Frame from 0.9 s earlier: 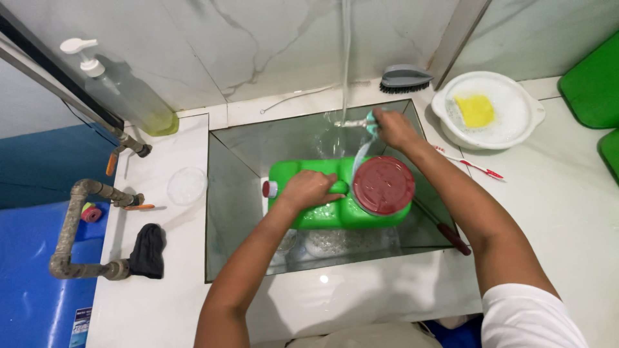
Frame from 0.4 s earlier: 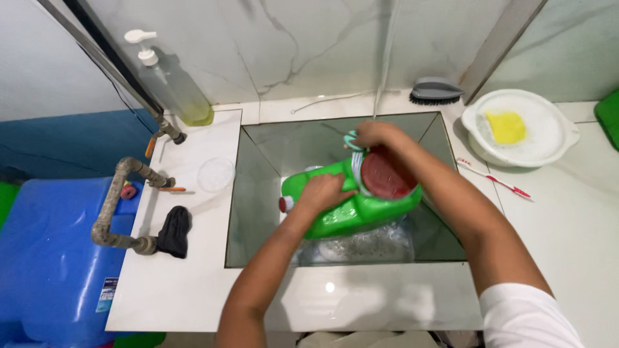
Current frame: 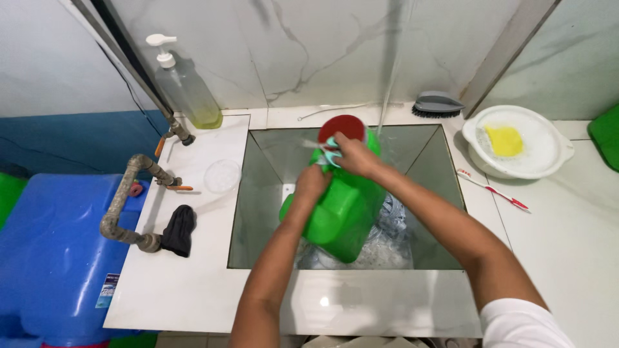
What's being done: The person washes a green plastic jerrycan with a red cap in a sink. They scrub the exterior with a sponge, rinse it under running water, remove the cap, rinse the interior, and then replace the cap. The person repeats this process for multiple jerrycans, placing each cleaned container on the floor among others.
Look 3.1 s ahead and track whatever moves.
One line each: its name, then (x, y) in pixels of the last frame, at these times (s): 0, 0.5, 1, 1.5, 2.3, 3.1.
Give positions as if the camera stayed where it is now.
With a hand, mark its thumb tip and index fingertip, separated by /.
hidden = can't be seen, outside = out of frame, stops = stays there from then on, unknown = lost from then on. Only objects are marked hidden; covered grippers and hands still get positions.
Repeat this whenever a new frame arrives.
green jerrycan with red cap: (339, 196) (327, 203) (341, 192) (342, 192) (345, 193) (337, 193)
teal-handled scissors: (326, 149) (366, 129) (403, 163) (413, 193) (413, 203) (419, 185)
left hand: (331, 172)/(321, 174) (309, 172)/(309, 178) (334, 132)/(334, 137) (342, 143)/(342, 144) (350, 150)/(351, 151) (337, 146)/(337, 148)
right hand: (331, 158)/(336, 143) (365, 139)/(373, 128) (400, 167)/(410, 183) (416, 186)/(425, 206) (405, 211)/(432, 215) (410, 192)/(418, 179)

